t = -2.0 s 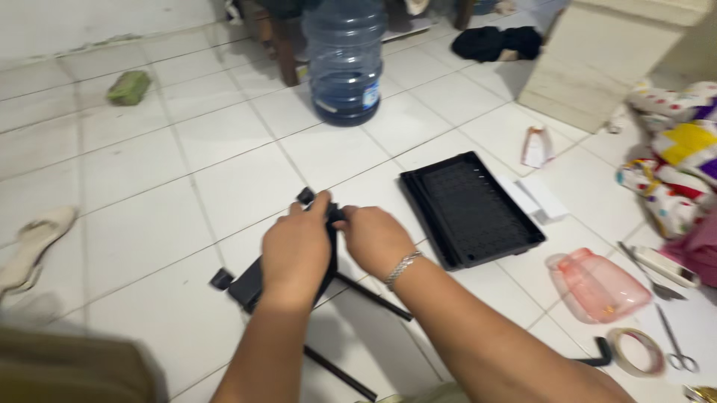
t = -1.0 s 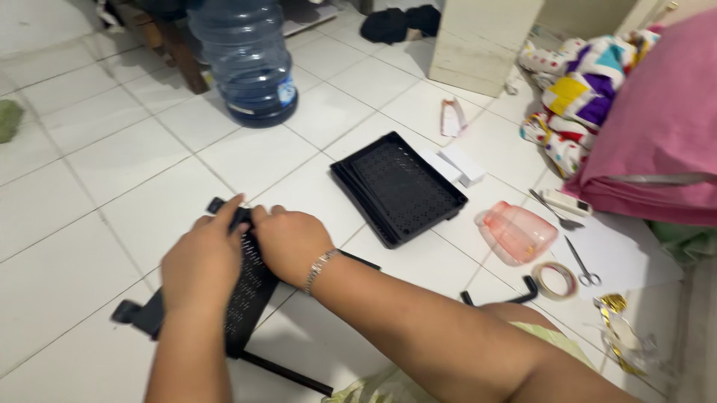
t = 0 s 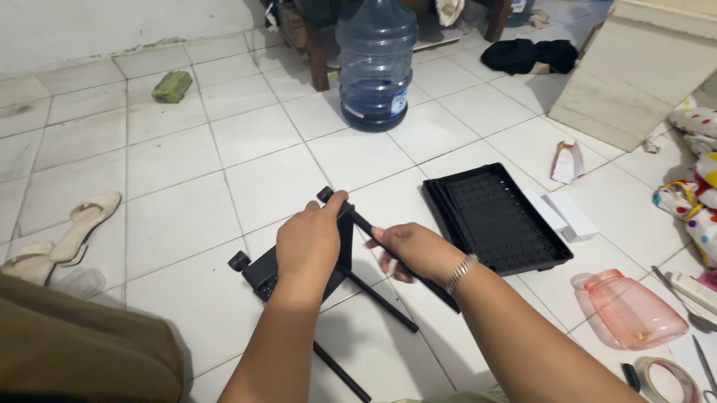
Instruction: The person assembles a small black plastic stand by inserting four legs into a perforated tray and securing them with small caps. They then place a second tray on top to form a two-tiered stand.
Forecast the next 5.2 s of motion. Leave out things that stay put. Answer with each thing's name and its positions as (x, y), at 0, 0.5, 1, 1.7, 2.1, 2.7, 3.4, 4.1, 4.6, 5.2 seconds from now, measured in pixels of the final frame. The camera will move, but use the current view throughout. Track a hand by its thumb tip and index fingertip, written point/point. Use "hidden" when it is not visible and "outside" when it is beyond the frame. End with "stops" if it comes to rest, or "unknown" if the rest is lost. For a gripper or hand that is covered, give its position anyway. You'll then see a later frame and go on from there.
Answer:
black perforated tray: (300, 263) (310, 261) (312, 252) (340, 226) (335, 241) (354, 218) (355, 234) (293, 265) (311, 219) (339, 214)
black plastic rod: (406, 260) (432, 262) (459, 242) (494, 216) stops
black plastic rod: (383, 301) (383, 301) (383, 301) (426, 242) (415, 222) (401, 178) (406, 188) (421, 260) (401, 245) hidden
black plastic rod: (341, 372) (341, 372) (341, 372) (378, 302) (397, 235) (425, 134) (417, 167) (437, 288) (396, 194) (440, 191)
black caster wheel: hidden hidden hidden hidden (370, 179) (302, 161) (319, 173) (335, 181) (327, 142) (292, 165)
black caster wheel: (325, 195) (325, 195) (325, 195) (287, 256) (263, 295) (334, 284) (272, 291) (203, 299) (222, 251) hidden
left hand: (323, 225)/(340, 195) (330, 231)/(349, 197) (329, 227)/(350, 195) (316, 213)/(324, 177) (366, 244)/(357, 180) (337, 192)/(334, 151) (341, 194)/(342, 169) (339, 213)/(350, 181) (328, 174)/(338, 149) (303, 194)/(297, 169)
right hand: (376, 234)/(371, 252) (431, 249)/(422, 264) (485, 233)/(503, 207) (425, 254)/(435, 251) (419, 233)/(426, 222) (378, 183)/(372, 167) (353, 190)/(373, 201) (372, 208)/(378, 233) (368, 216)/(373, 228) (508, 164)/(506, 182)

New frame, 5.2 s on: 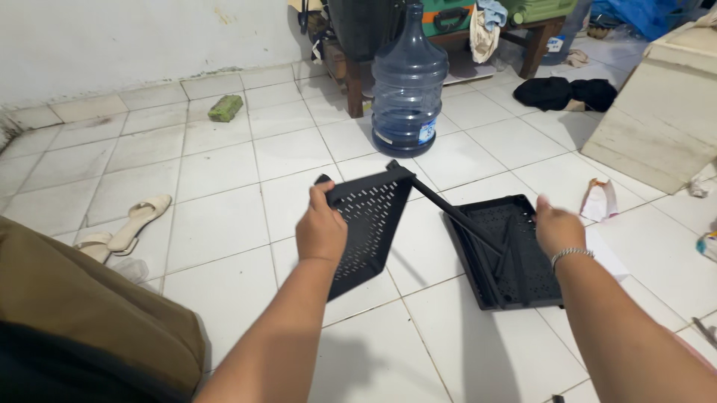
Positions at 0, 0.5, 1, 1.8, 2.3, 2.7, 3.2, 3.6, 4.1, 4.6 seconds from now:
black perforated tray: (361, 229) (374, 228) (363, 236) (361, 244) (360, 243) (383, 242) (385, 253) (393, 250) (377, 237) (359, 234)
black plastic rod: (456, 215) (438, 217) (437, 230) (444, 249) (513, 272) (489, 251) stops
black caster wheel: (393, 166) (392, 169) (385, 178) (387, 183) (382, 184) (407, 208) (399, 265) (391, 273) (401, 267) (446, 327)
black caster wheel: (323, 181) (314, 198) (306, 213) (306, 213) (302, 215) (328, 181) (428, 200) (440, 210) (408, 182) (376, 179)
black caster wheel: hidden hidden hidden hidden hidden (432, 280) (376, 329) (368, 323) (392, 318) (388, 298)
left hand: (330, 208)/(327, 185) (353, 215)/(340, 181) (368, 208)/(371, 192) (364, 211)/(368, 197) (361, 209)/(365, 198) (372, 221)/(382, 211) (381, 217)/(364, 240) (401, 224)/(390, 255) (357, 208)/(360, 231) (327, 219)/(339, 233)
right hand: (530, 197)/(528, 215) (437, 225)/(450, 233) (424, 230)/(439, 250) (438, 244)/(421, 257) (505, 262)/(501, 274) (454, 251)/(455, 237) (386, 265)/(391, 262) (390, 260)/(382, 278) (408, 252)/(398, 270) (444, 335)/(451, 331)

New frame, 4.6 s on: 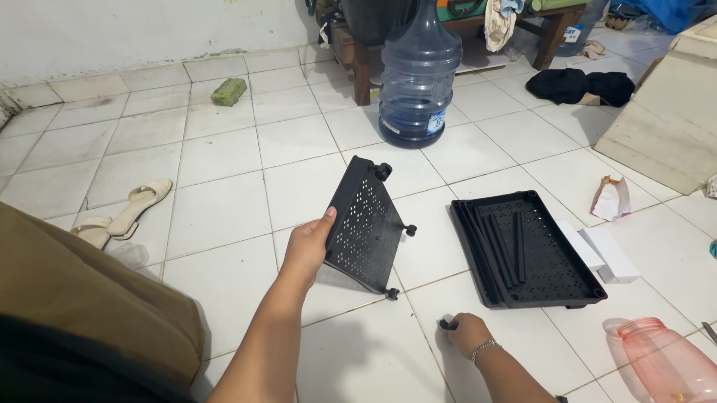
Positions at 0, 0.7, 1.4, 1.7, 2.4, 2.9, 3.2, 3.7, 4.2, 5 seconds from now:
black perforated tray: (364, 227) (394, 240) (404, 244) (381, 264) (377, 257) (364, 250) (370, 249) (395, 236) (407, 221) (434, 232)
black caster wheel: (383, 171) (444, 222) (426, 280) (432, 278) (434, 271) (435, 266) (429, 264) (428, 255) (433, 260) (440, 260)
black caster wheel: (410, 229) (428, 258) (431, 243) (454, 217) (455, 201) (423, 191) (434, 188) (456, 205) (456, 204) hidden
black caster wheel: (392, 293) (372, 299) hidden hidden (454, 282) (441, 279) (432, 277) (415, 273) (408, 268) (439, 296)
left hand: (332, 211)/(343, 226) (380, 237)/(370, 258) (413, 236)/(399, 272) (333, 202)/(341, 231) (311, 197)/(326, 219) (306, 188)/(323, 212) (316, 185)/(334, 212) (380, 196)/(373, 239) (407, 206)/(394, 250) (418, 209)/(401, 261)
right hand: (446, 331)/(453, 327) (462, 248)/(470, 237) (432, 259)/(417, 281) (429, 257)/(423, 279) (463, 345)/(466, 341) (449, 273)/(441, 260) (432, 275)/(434, 245) (439, 264)/(429, 243) (445, 265)/(433, 244) (445, 260)/(436, 242)

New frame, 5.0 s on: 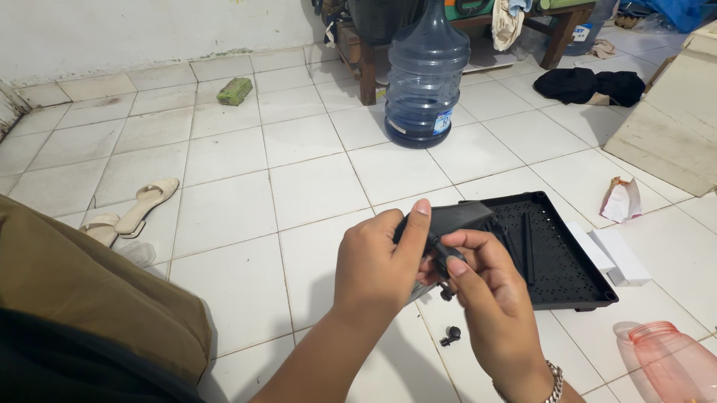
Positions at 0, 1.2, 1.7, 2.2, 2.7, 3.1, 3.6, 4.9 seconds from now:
black perforated tray: (443, 229) (406, 251) (428, 283) (423, 232) (340, 223) (354, 227) (407, 241) (363, 255)
black caster wheel: (447, 257) (338, 264) (394, 373) (349, 329) (358, 313) (378, 324) (354, 297) hidden
black caster wheel: hidden (514, 235) (467, 245) (432, 268) (478, 278) (473, 331) (480, 344) (480, 344)
black caster wheel: (447, 293) (466, 292) (466, 251) (466, 207) (372, 151) (383, 146) (486, 237) (434, 276)
left hand: (426, 206)/(408, 258) (325, 219)/(319, 240) (402, 290)/(397, 244) (412, 275)/(417, 261) (333, 225)/(331, 205) (326, 222)/(325, 202) (363, 274)/(372, 257) (355, 250)/(356, 228)
right hand: (453, 258)/(443, 240) (494, 229)/(510, 230) (449, 240)/(453, 241) (427, 263)/(424, 275) (468, 280)/(473, 282) (471, 347)/(483, 337) (462, 231)/(483, 233) (438, 274)/(429, 289)

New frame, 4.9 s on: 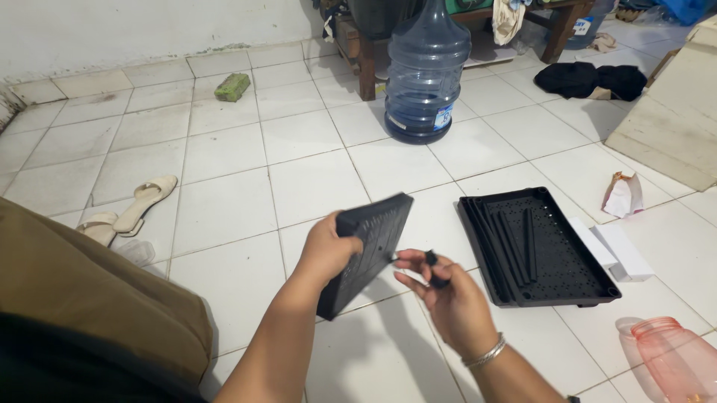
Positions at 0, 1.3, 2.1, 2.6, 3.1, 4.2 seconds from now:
black perforated tray: (364, 252) (363, 271) (394, 260) (390, 280) stops
black caster wheel: (437, 272) (469, 313) hidden hidden (481, 306) (481, 306)
left hand: (356, 247)/(356, 225) (325, 280)/(297, 266) (322, 281)/(334, 260) (328, 313)/(336, 306) (389, 351)/(384, 308) (379, 329)/(374, 298)
right hand: (440, 270)/(431, 285) (467, 317)/(470, 296) (472, 282)/(458, 293) (454, 295)/(460, 285) (416, 339)/(427, 307) (428, 324)/(427, 297)

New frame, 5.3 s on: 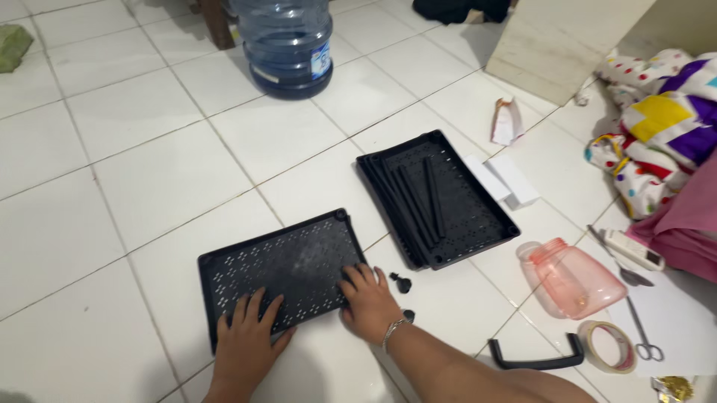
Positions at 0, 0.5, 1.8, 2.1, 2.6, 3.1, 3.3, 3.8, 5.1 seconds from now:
black perforated tray: (283, 280) (283, 280) (257, 257) (267, 261) (273, 249) (288, 276) (294, 294) (264, 256) (272, 278)
black caster wheel: hidden hidden (359, 307) (320, 280) (290, 313) (297, 323) (298, 321) hidden (301, 340)
black caster wheel: hidden hidden (306, 215) (297, 228) (273, 215) (283, 249) (294, 266) hidden (267, 257)
left hand: (292, 331)/(278, 294) (280, 339)/(260, 304) (190, 276)/(211, 274) (214, 273)/(230, 266) (249, 285)/(268, 284) (264, 289)/(282, 286) (267, 288)/(285, 288) (259, 300)/(268, 288) (245, 305)/(255, 302)
right hand: (345, 311)/(341, 278) (335, 315)/(331, 281) (367, 310)/(355, 307) (323, 283)/(322, 265) (291, 289)/(296, 310) (295, 292)/(304, 299) (300, 294)/(308, 301) (297, 304)/(305, 320) (290, 348)/(294, 346)

